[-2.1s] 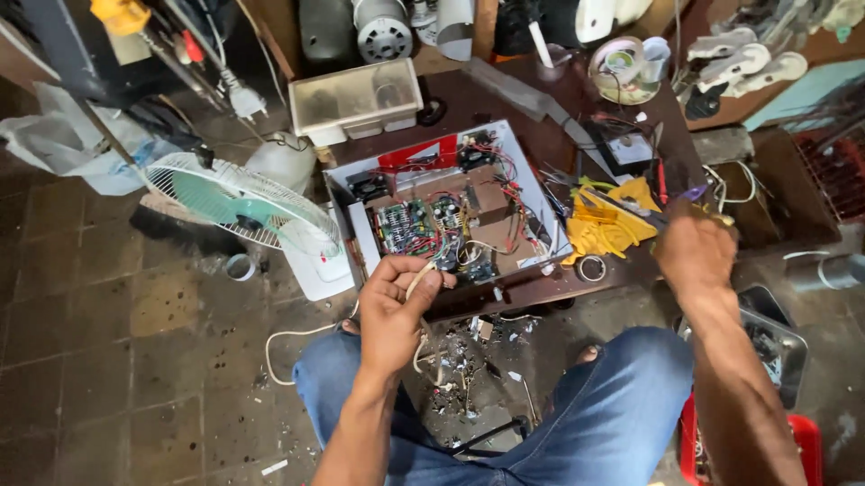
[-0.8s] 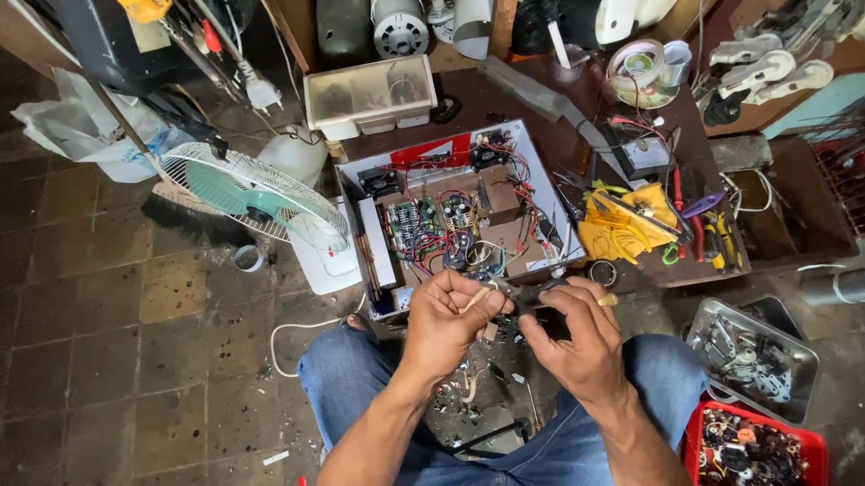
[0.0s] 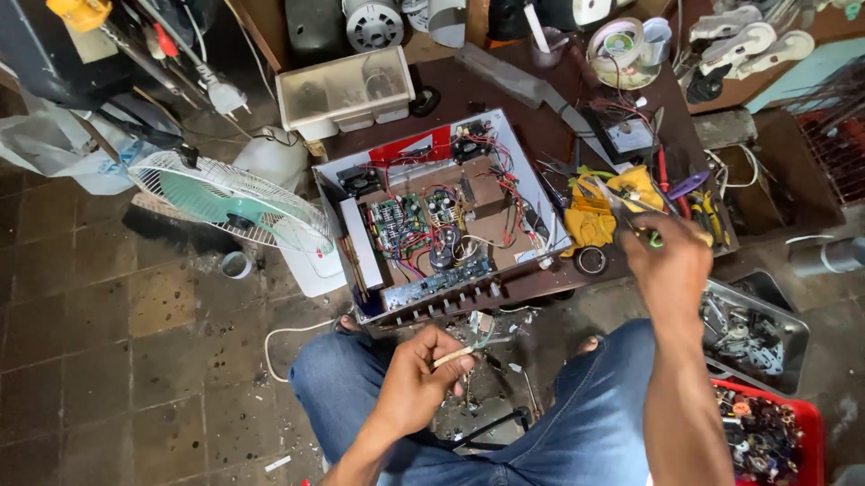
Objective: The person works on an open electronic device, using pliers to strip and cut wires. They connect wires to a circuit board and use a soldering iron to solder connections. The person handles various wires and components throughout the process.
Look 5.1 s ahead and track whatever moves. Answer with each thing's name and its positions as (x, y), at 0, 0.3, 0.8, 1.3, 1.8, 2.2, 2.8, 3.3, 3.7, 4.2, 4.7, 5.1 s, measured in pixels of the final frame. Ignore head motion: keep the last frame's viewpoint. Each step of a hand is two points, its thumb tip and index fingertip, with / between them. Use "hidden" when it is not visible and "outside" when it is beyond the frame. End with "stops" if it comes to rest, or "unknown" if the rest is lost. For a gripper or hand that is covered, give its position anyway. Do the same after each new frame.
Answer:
white power cable: (453, 356) (453, 368) (286, 280) (367, 128) (362, 116) (369, 125) (376, 138) (376, 143) (375, 146) (377, 143) (377, 148) (385, 165)
black-handled scissors: (624, 212) (601, 195) stops
left hand: (474, 359)/(462, 360) (475, 375)/(469, 370) (292, 226)/(306, 207) (349, 137)/(350, 136) (363, 115)/(360, 120) (372, 123)/(364, 126) (373, 134)/(362, 132) (371, 137)/(364, 137) (373, 145)/(369, 143) (373, 143)/(373, 140) (388, 154)/(394, 151) (387, 153)/(397, 147)
right hand: (626, 236)/(637, 222) (618, 213)/(608, 202) (569, 174)/(570, 167) (381, 137)/(389, 136) (369, 125)/(370, 123) (380, 141)/(378, 136) (392, 146)/(388, 146) (388, 150)/(384, 147) (392, 151)/(386, 148) (390, 148)/(390, 143) (409, 133)/(414, 134) (399, 192)/(414, 195)

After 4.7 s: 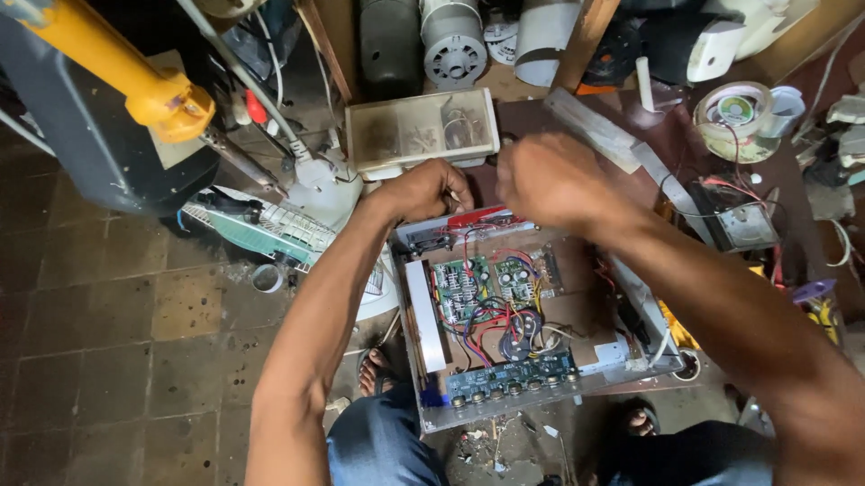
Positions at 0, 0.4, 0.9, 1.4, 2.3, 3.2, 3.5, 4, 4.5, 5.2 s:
white power cable: (454, 207) (464, 231) (473, 245) (490, 250) (507, 245) (543, 278) (560, 288) (561, 280) (536, 271) (536, 272)
left hand: (465, 215)/(473, 212) (465, 214)/(477, 209) (454, 213)/(464, 210) (446, 218)/(471, 218) (425, 215)/(433, 211) (647, 341)/(662, 313) (653, 322)/(655, 321) (643, 304)/(651, 325) (627, 298)/(634, 290) (619, 292)/(610, 275)
right hand: (504, 208)/(506, 205) (480, 269)/(493, 270) (496, 292)/(509, 300) (522, 295)/(542, 311) (574, 301)/(590, 306) (666, 330)/(644, 344) (698, 339)/(691, 311) (674, 312)/(662, 317) (663, 304)/(652, 311) (712, 340)/(700, 315)

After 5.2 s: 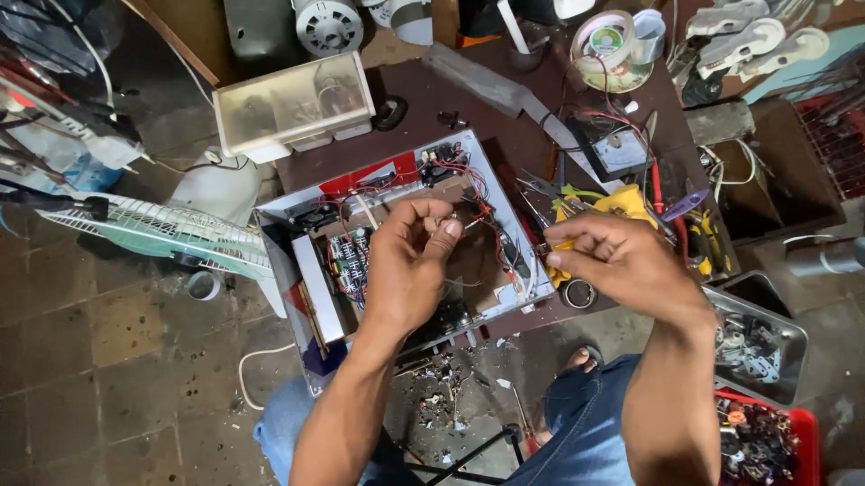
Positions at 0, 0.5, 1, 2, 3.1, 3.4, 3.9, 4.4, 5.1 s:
white power cable: (372, 217) (370, 220) (356, 218) (385, 225) (365, 225) (373, 218) (384, 223) (391, 226) (395, 227)
left hand: (454, 223)/(448, 209) (458, 231)/(450, 215) (428, 224)/(428, 207) (391, 219)/(387, 201) (378, 219)/(371, 197) (376, 220)/(366, 196) (394, 226)/(378, 199) stops
right hand: (556, 255)/(543, 233) (535, 266)/(530, 233) (528, 258)/(521, 245) (501, 210)/(503, 204) (523, 193)/(522, 183) (514, 207)/(507, 198) stops

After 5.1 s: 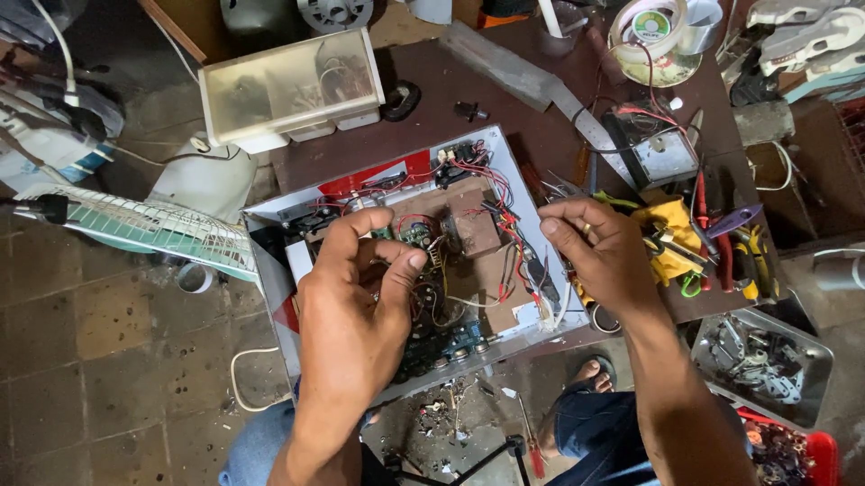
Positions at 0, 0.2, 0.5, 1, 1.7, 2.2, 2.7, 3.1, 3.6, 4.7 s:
white power cable: (408, 252) (408, 253) (406, 252) (405, 253) (411, 256) (413, 253) (424, 261) (440, 285) (461, 277) (368, 258)
left hand: (415, 254)/(390, 219) (413, 254)/(389, 218) (414, 254)/(389, 219) (412, 255)/(386, 218) (418, 256)/(388, 220) (418, 254)/(389, 219) (429, 263)/(403, 223) (461, 281)/(415, 218) (466, 286)/(446, 227) (474, 281)/(482, 284)
right hand: (546, 226)/(541, 212) (546, 225)/(540, 213) (547, 224)/(541, 212) (547, 225)/(541, 213) (575, 258)/(562, 250) (568, 280)/(557, 269) (556, 269)/(535, 236) (518, 286)/(516, 250) (506, 286)/(510, 281) (554, 254)/(545, 247)

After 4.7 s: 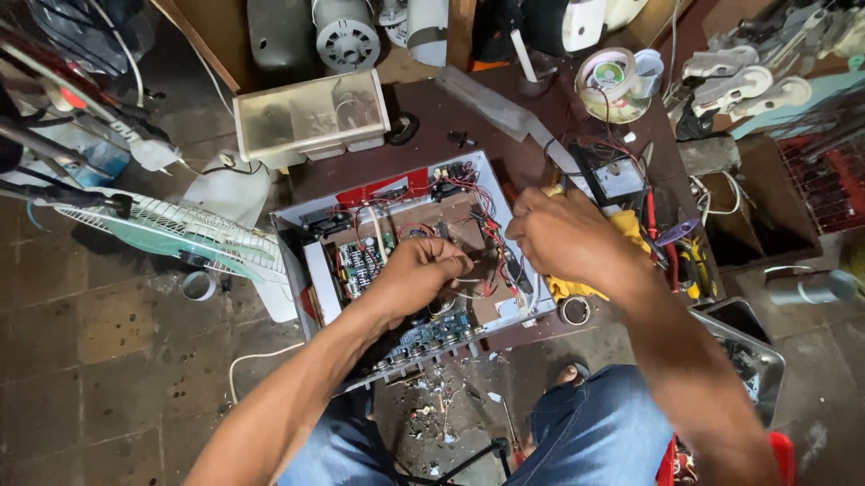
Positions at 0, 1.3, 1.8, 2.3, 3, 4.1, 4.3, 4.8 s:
left hand: (464, 265)/(470, 268) (493, 272)/(498, 275) (495, 262)/(500, 263) (507, 265)/(516, 269) (517, 276)/(521, 273) (510, 273)/(517, 270) (505, 269)/(516, 269) (502, 265)/(511, 262)
right hand: (527, 249)/(520, 244) (542, 277)/(537, 267) (535, 277)/(535, 278) (531, 261)/(538, 275) (525, 264)/(542, 250) (535, 262)/(516, 262) (539, 255)/(524, 243) (528, 281)/(543, 258)

